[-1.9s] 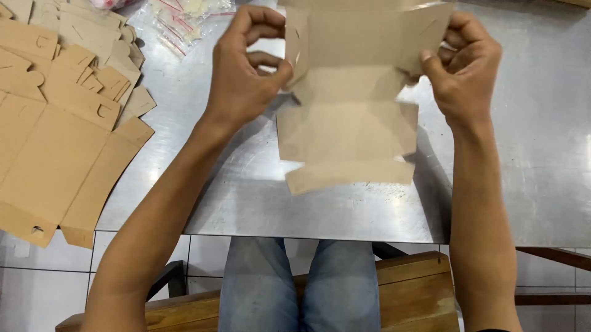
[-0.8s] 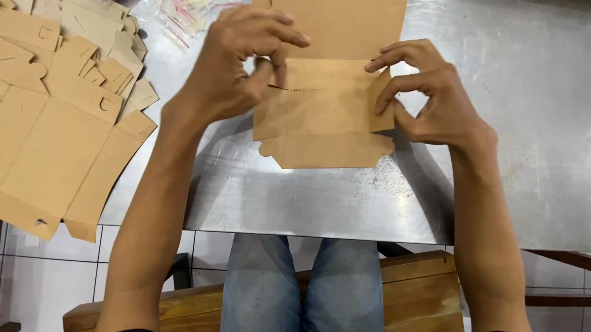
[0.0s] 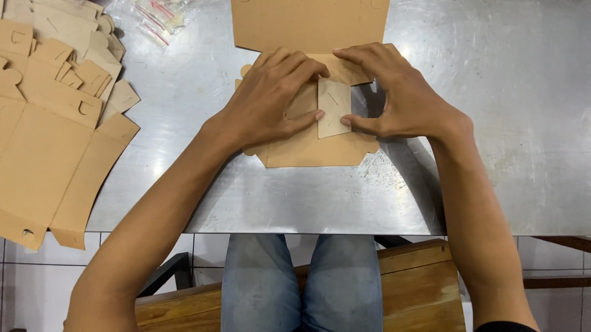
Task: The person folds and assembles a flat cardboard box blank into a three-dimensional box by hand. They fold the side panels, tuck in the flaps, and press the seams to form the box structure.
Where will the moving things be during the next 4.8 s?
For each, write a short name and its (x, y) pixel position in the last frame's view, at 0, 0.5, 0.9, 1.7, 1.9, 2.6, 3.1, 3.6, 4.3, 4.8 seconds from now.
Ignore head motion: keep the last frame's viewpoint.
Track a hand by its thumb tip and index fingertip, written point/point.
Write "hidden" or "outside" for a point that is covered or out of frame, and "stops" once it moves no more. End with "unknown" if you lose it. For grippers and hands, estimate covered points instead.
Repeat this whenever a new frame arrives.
left hand: (323, 113)/(324, 81) (322, 115)/(322, 91) (329, 128)/(339, 110) stops
right hand: (342, 122)/(334, 53) (348, 105)/(336, 56) (347, 84)/(338, 58) (345, 119)/(335, 62) (347, 133)/(334, 62) (345, 83)/(339, 60) (346, 107)/(335, 61) (347, 131)/(335, 61) (349, 86)/(342, 60) (342, 113)/(336, 61)

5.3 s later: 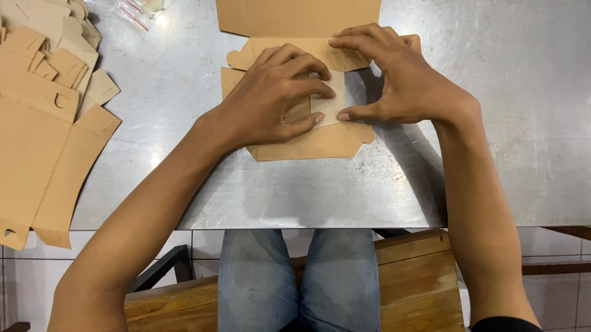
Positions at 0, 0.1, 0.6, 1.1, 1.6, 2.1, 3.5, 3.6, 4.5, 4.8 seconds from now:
left hand: (323, 118)/(332, 99) (323, 119)/(331, 100) (230, 45)/(213, 60) (236, 50)/(209, 81) (238, 62)/(245, 57) (248, 84)/(291, 68) (262, 130)/(265, 53) (262, 130)/(265, 52) (252, 74)/(262, 38) (260, 93)/(262, 41)
right hand: (340, 123)/(328, 45) (340, 122)/(329, 46) (338, 84)/(330, 47) (335, 74)/(324, 48) (338, 109)/(306, 45) (341, 120)/(285, 98) (329, 116)/(275, 106) stops

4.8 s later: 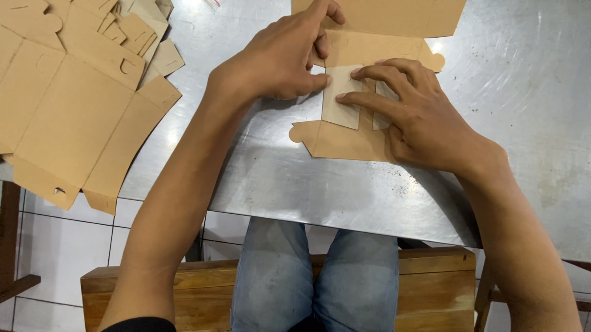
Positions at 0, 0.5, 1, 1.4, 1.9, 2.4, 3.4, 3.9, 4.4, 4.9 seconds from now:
brown cardboard box blank: (371, 52) (371, 51) (371, 52) (370, 51) (373, 48) (376, 51) (375, 53) (380, 57) (393, 80) (345, 65)
left hand: (325, 84)/(337, 30) (323, 120)/(341, 35) (331, 108)/(341, 37) (327, 84)/(338, 34) (327, 112)/(342, 34) (326, 86)/(341, 28) (330, 84)/(344, 47) (317, 110)/(348, 57) (326, 30)/(342, 6) outside
right hand: (396, 119)/(343, 100) (395, 118)/(341, 99) (397, 120)/(344, 100) (397, 118)/(342, 99) (403, 117)/(343, 100) (397, 114)/(345, 103) (396, 115)/(345, 104) (416, 94)/(393, 85) (466, 88)/(499, 54) (401, 161)/(400, 87)

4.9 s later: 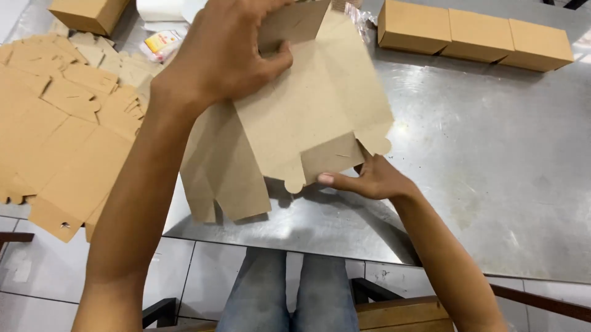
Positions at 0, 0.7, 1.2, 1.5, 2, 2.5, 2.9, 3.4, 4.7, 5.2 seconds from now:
brown cardboard box blank: (277, 120) (279, 138) (274, 134) (271, 131) stops
left hand: (286, 45)/(293, 3) (327, 130)/(331, 92) (330, 154)/(329, 106) (325, 138)/(329, 102) (324, 177)/(328, 107) (322, 179)/(328, 107) (323, 181)/(329, 107) (324, 180)/(328, 113) (319, 177)/(320, 125) (321, 176)/(326, 114)
right hand: (322, 179)/(324, 138) (349, 141)/(348, 138) (344, 99)/(338, 109) (327, 135)/(327, 112) (329, 163)/(334, 93) (329, 155)/(336, 91) (332, 133)/(338, 87) (338, 112)/(339, 86) (327, 159)/(333, 88) (328, 134)/(340, 85)

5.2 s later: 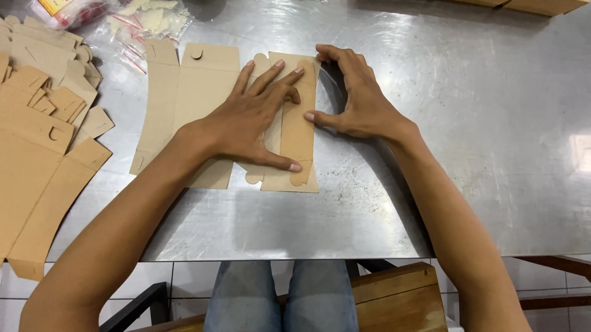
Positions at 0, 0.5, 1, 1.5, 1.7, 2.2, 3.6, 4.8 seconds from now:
left hand: (299, 173)/(301, 91) (299, 174)/(302, 77) (299, 175)/(298, 71) (298, 175)/(300, 74) (298, 174)/(300, 78) (298, 174)/(298, 93) (299, 173)/(302, 72) (300, 174)/(299, 69)
right hand: (305, 118)/(316, 51) (313, 87)/(317, 49) (309, 102)/(310, 54) (306, 135)/(310, 57) (305, 141)/(309, 58) (305, 163)/(305, 62) (313, 82)/(316, 48) (306, 156)/(313, 55)

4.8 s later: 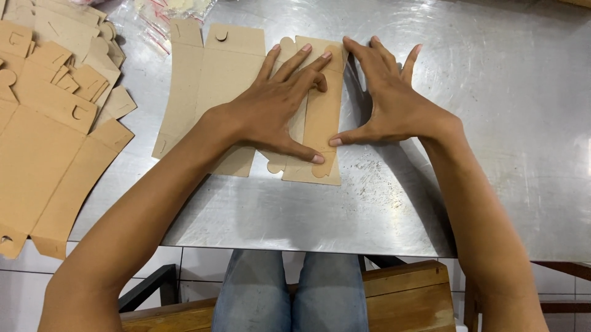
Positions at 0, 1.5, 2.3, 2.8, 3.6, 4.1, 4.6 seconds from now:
brown cardboard box blank: (256, 103) (258, 103) (255, 103) (257, 103) (259, 103) (261, 104) (285, 68)
left hand: (324, 166)/(331, 55) (323, 166)/(330, 75) (324, 165)/(330, 55) (324, 164)/(333, 56) (326, 103)/(321, 61) (309, 75)/(301, 43) (336, 137)/(355, 145)
right hand: (332, 147)/(345, 40) (341, 71)/(352, 30) (336, 126)/(349, 35) (330, 153)/(344, 45) (340, 72)/(350, 48) (326, 105)/(341, 63) (394, 50)/(405, 15)

